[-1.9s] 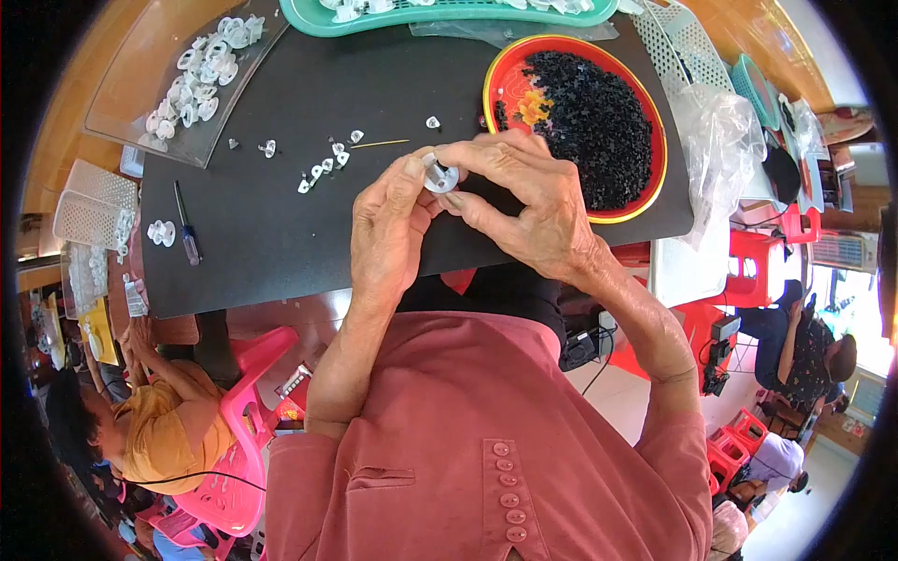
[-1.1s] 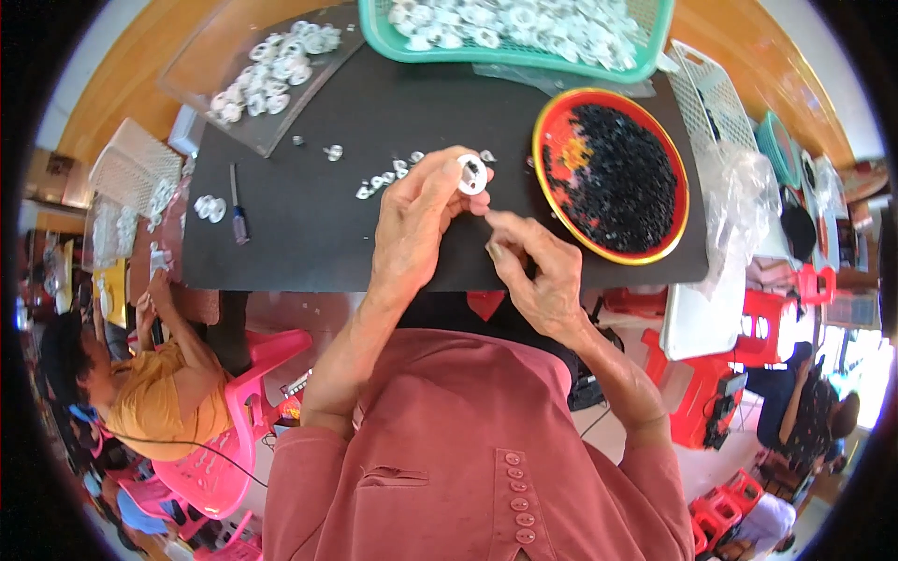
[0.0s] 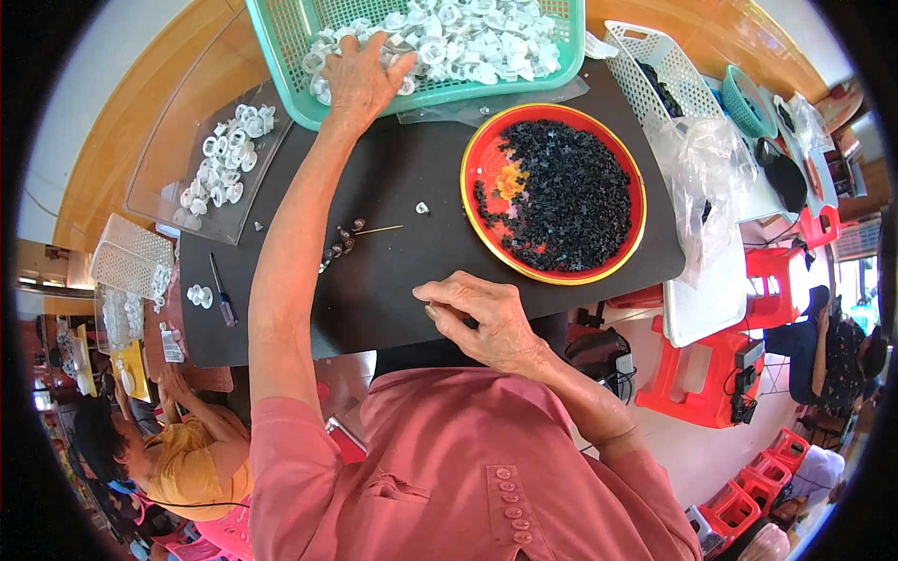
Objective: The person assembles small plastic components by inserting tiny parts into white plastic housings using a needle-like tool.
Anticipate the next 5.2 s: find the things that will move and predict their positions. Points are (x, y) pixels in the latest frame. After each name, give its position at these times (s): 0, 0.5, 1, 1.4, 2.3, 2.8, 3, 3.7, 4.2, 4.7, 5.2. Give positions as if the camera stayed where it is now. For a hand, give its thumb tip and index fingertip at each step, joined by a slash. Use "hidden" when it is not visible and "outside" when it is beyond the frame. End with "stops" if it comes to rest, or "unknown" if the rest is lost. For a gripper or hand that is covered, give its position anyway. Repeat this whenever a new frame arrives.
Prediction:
white plastic housing: hidden hidden hidden hidden (427, 158) (426, 168) (431, 181) (428, 253) (421, 259) (419, 265) (428, 261)
white plastic housing: hidden hidden (395, 127) (368, 244) stops
bunch of white plastic housings: hidden (414, 54) (420, 63) (409, 102) (359, 154) stops
left hand: (404, 62)/(379, 38) (432, 59)/(408, 30) (428, 71)/(420, 50) (428, 111)/(423, 81) (429, 127)/(439, 98) (420, 178)/(433, 148) (424, 198)/(424, 165) (402, 239)/(429, 241) (393, 265)/(421, 249) (390, 263)/(404, 241) (406, 265)/(430, 247)
right hand: (437, 308)/(422, 293) (440, 309)/(425, 294) (438, 309)/(422, 293) (439, 307)/(423, 294) (438, 310)/(422, 297) (438, 311)/(424, 298) (442, 310)/(429, 296) (440, 265)/(432, 243) (441, 257)/(439, 252) (435, 274)/(439, 290) (441, 266)/(446, 288)

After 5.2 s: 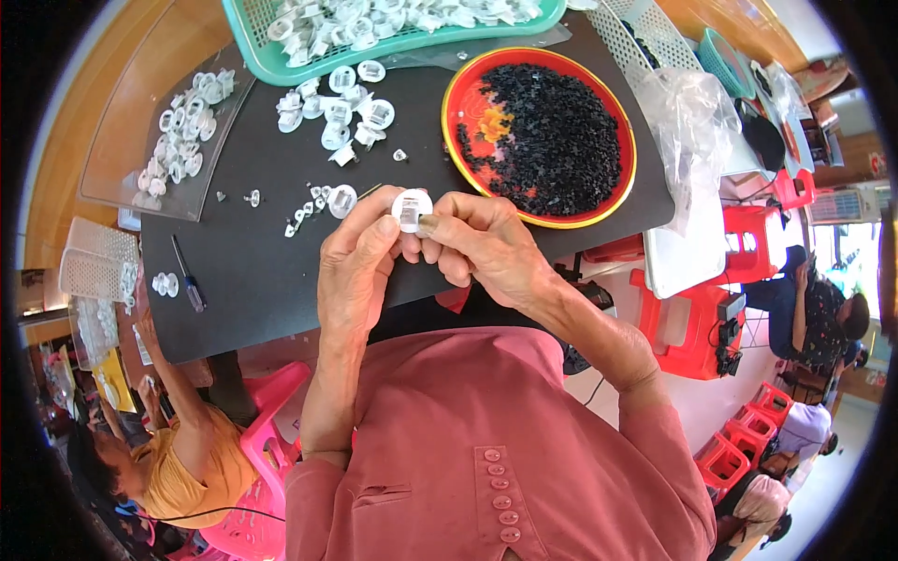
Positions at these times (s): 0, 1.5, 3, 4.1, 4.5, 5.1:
white plastic housing: (411, 210) (434, 225) (425, 213) (426, 209) (426, 210) (436, 217)
left hand: (388, 216)/(412, 196) (410, 227)/(430, 207) (400, 215)/(419, 192) (401, 209)/(423, 188) (411, 209)/(427, 189) (421, 212)/(435, 194)
right hand: (427, 215)/(433, 239) (482, 120)/(480, 112) (438, 197)/(438, 191) (435, 191)/(440, 185) (434, 193)/(441, 190) (447, 205)/(452, 199)

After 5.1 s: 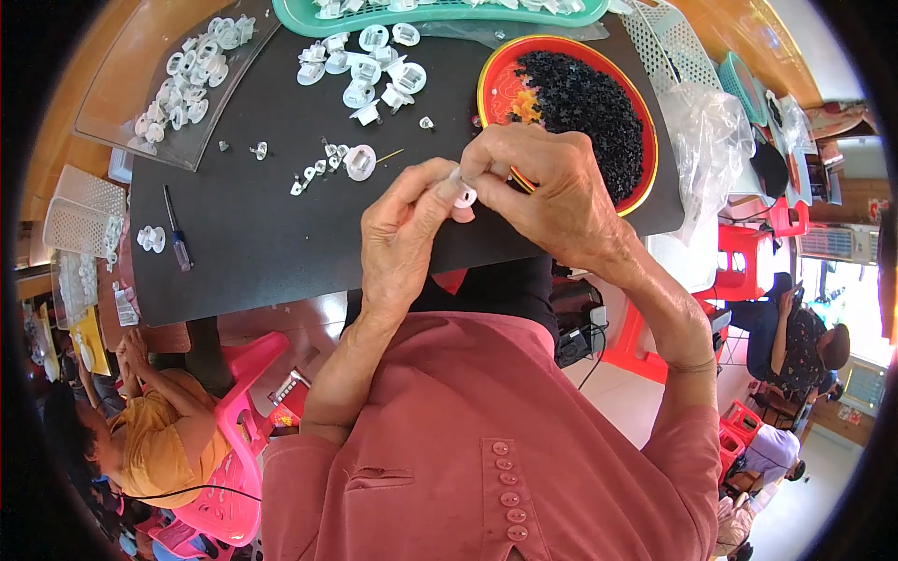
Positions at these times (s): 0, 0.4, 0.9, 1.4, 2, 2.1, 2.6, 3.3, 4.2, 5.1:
white plastic housing: (463, 191) (458, 184) (461, 186) (449, 179) (458, 191) (456, 198) (449, 235) (451, 236) (431, 233) (234, 47)
tiny black plastic insert: (457, 169) (459, 170) hidden hidden (459, 184) (460, 190) hidden hidden hidden hidden
left hand: (447, 184)/(461, 167) (435, 180)/(454, 164) (447, 182)/(460, 166) (429, 176)/(450, 158) (427, 187)/(454, 172) (426, 194)/(456, 176) (417, 228)/(451, 209) (419, 218)/(458, 209) (402, 216)/(444, 211) (220, 42)/(235, 40)
right hand: (478, 179)/(486, 174) (477, 168)/(483, 163) (473, 169)/(482, 166) (467, 188)/(467, 166) (491, 191)/(483, 164) (489, 206)/(480, 181) (464, 259)/(459, 229) (471, 265)/(454, 236) (465, 256)/(439, 225) (420, 229)/(401, 185)

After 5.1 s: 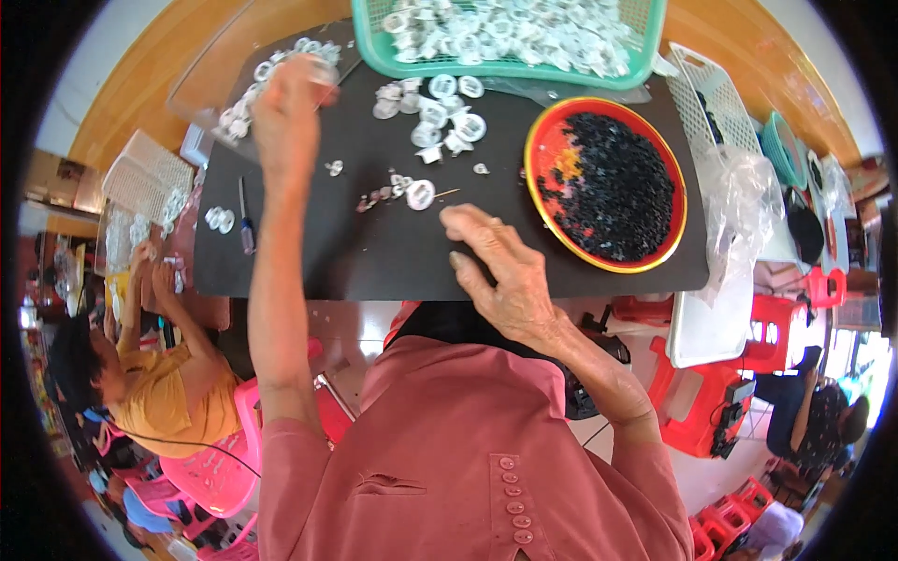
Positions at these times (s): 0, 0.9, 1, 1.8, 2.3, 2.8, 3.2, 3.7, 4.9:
white plastic housing: (470, 128) (471, 122) (472, 125) (499, 172) (503, 193) (482, 210) (487, 217) hidden hidden
left hand: (310, 70)/(322, 69) (467, 119)/(467, 112) (469, 120)/(467, 115) (481, 180)/(492, 180) (478, 183)/(505, 174) (450, 200)/(477, 190) (457, 208)/(483, 198) unknown
right hand: (461, 259)/(450, 219) (478, 262)/(468, 242) (486, 259)/(478, 239) (522, 181)/(517, 174) (527, 190)/(521, 194) (575, 171)/(577, 171) (577, 154)/(579, 152) (555, 159)/(552, 152) (551, 167)/(552, 159)

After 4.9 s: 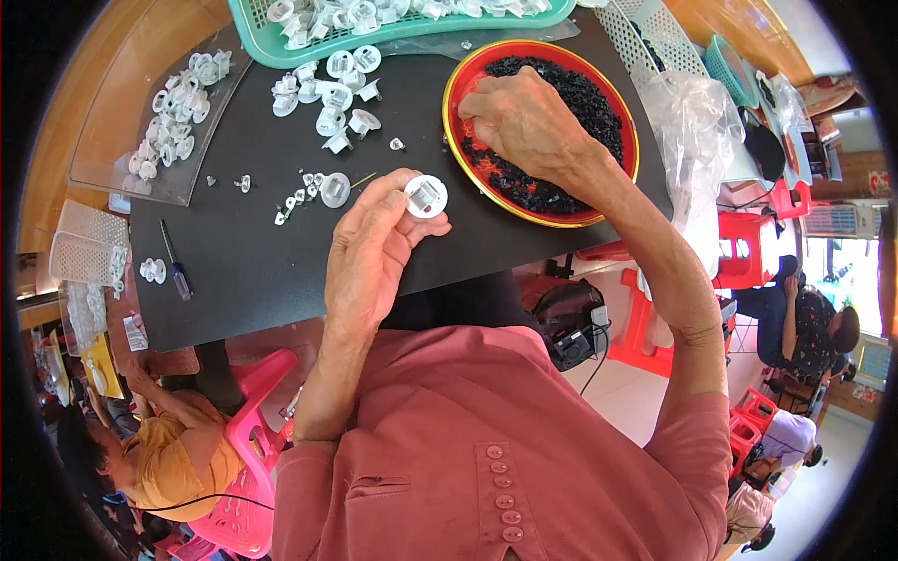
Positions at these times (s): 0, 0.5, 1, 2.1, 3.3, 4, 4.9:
white plastic housing: hidden (423, 189) (416, 191) (412, 186) (401, 176) (374, 183) hidden
tiny black plastic insert: hidden (466, 117) (444, 153) (415, 174) hidden hidden hidden
right hand: (479, 124)/(479, 115) (480, 115)/(469, 110) (457, 148)/(446, 141) (436, 174)/(428, 167) (442, 184)/(415, 164) (424, 207)/(386, 173) (415, 253)/(394, 234)

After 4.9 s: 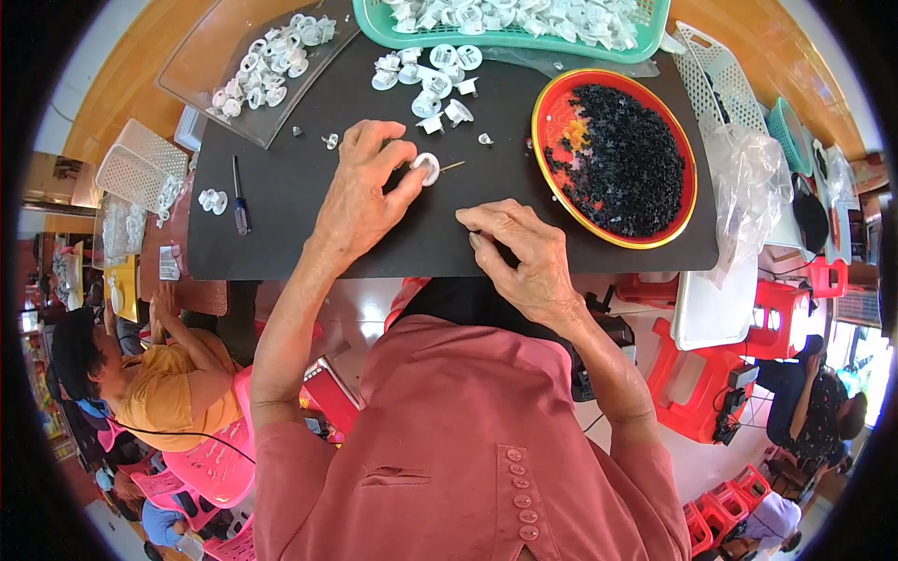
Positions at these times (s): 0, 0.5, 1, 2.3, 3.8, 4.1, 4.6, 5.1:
white plastic housing: (425, 170) (441, 190) (458, 196) (458, 200) (470, 214) (468, 214) (465, 216) hidden
left hand: (413, 171)/(408, 161) (431, 172)/(434, 164) (435, 191)/(456, 176) (439, 201)/(449, 186) (450, 202)/(467, 187) stops
right hand: (481, 240)/(468, 217) (478, 211)/(475, 184) (474, 198)/(471, 185) (476, 207)/(472, 182) (589, 130)/(590, 134) (576, 146)/(576, 142) (599, 126)/(601, 125) (592, 125)/(585, 116)

